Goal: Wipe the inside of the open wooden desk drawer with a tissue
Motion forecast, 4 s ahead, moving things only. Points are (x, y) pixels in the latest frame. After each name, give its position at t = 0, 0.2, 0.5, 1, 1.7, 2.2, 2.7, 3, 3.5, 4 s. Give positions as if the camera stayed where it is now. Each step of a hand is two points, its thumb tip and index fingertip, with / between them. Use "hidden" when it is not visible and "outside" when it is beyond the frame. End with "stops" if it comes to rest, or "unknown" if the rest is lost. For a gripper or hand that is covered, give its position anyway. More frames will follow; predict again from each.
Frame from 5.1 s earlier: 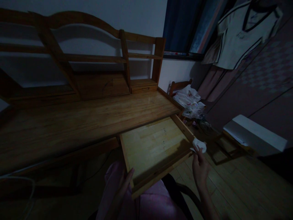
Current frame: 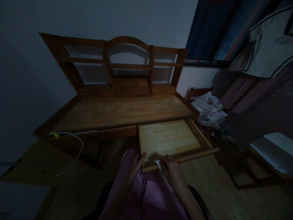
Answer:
white tissue: (159, 164) (179, 158) (197, 153) (174, 158) (175, 157) (176, 157) (176, 156) (176, 156) (174, 157) (173, 159)
left hand: (145, 154)/(146, 154) (146, 154)/(147, 154) (146, 155)/(147, 154) (144, 152)/(141, 147) (161, 159)/(160, 161) (163, 158)/(162, 163) (151, 140)/(151, 143) (151, 147)/(151, 149) (152, 157)/(152, 159) (151, 161)/(153, 162)
right hand: (162, 161)/(159, 163) (182, 157)/(179, 157) (195, 155)/(195, 156) (175, 159)/(174, 160) (177, 155)/(176, 158) (178, 153)/(176, 156) (178, 152)/(176, 155) (178, 152)/(176, 155) (177, 152)/(175, 155) (175, 155)/(174, 156)

